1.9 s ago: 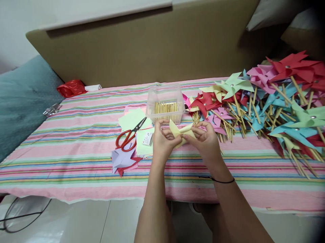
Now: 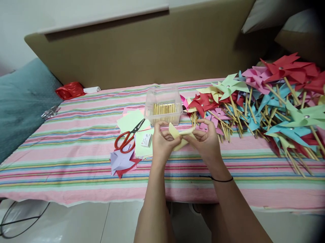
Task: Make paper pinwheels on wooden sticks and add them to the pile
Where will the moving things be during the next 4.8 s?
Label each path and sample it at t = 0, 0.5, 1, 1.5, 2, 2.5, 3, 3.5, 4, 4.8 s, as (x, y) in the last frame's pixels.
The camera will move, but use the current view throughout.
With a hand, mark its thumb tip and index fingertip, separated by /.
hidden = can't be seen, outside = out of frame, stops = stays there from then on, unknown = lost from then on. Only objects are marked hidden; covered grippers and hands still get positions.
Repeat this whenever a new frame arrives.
pale yellow paper pinwheel: (180, 136) (183, 135) (182, 136) (178, 138) (136, 131) (127, 138) (128, 139) (135, 138) (158, 131) (160, 137)
wooden stick: hidden hidden hidden hidden hidden hidden hidden (159, 99) (177, 134) (179, 138)
left hand: (184, 136)/(168, 127) (184, 134)/(171, 125) (184, 136)/(169, 125) (183, 139)/(168, 126) (136, 131)/(131, 124) (122, 136)/(121, 126) (122, 135)/(123, 127) (131, 133)/(128, 124) (157, 129)/(149, 118) (160, 129)/(152, 119)
right hand: (183, 136)/(197, 123) (184, 135)/(196, 121) (185, 135)/(193, 123) (181, 137)/(190, 125) (181, 117)/(182, 116) (153, 111)/(156, 110) (154, 116)/(158, 116) (155, 102)/(154, 108) (177, 134)/(176, 136) (179, 141)/(178, 139)

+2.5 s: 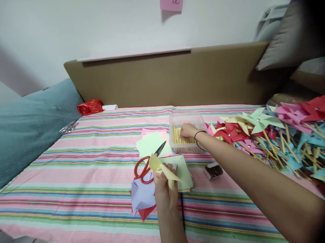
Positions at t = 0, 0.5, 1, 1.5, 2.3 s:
pale yellow paper pinwheel: (164, 170) (164, 171) (172, 170) (201, 165) (205, 174)
wooden stick: hidden hidden (190, 126) (222, 170) (228, 178)
left hand: (164, 169)/(152, 153) (162, 168)/(154, 153) (171, 165)/(159, 150) (206, 166)/(185, 147) (209, 167)/(189, 149)
right hand: (176, 134)/(178, 132) (175, 139)/(178, 139) (187, 128)/(184, 134) (224, 172)/(220, 173) (230, 183)/(226, 179)

